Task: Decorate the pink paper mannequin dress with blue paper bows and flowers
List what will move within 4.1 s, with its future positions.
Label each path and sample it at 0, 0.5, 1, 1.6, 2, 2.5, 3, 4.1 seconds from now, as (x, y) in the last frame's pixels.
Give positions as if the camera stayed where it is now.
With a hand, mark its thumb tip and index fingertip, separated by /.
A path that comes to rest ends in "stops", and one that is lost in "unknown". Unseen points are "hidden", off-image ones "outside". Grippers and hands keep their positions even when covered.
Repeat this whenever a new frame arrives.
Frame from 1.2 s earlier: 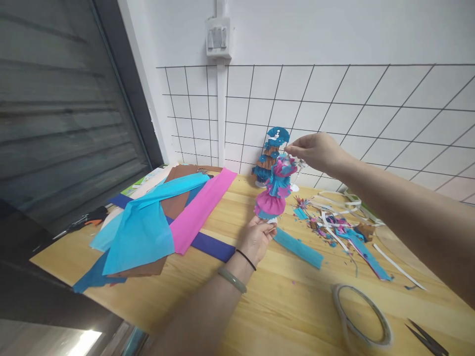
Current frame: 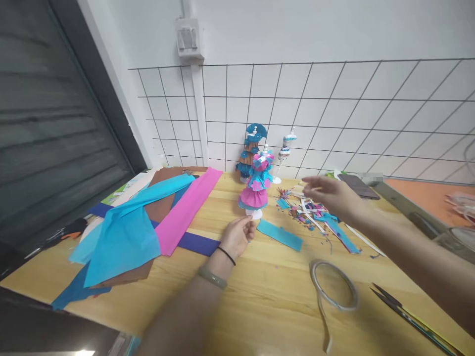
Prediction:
yellow and black thread snips: (412, 318) (412, 318) (412, 318) (412, 318) (412, 318) (407, 316) (392, 333) (346, 324)
left hand: (252, 217)/(252, 217) (258, 208)/(261, 233) (322, 297)/(302, 295) (317, 309)/(319, 313) (306, 300)/(313, 310) (308, 300)/(316, 311) (326, 311)/(312, 304) (312, 304)/(325, 303)
right hand: (301, 188)/(302, 184) (379, 302)/(365, 300) (348, 316)/(337, 304) (349, 314)/(337, 303) (354, 314)/(339, 299) (416, 338)/(410, 323) (392, 335)/(377, 324) (328, 317)/(315, 307)

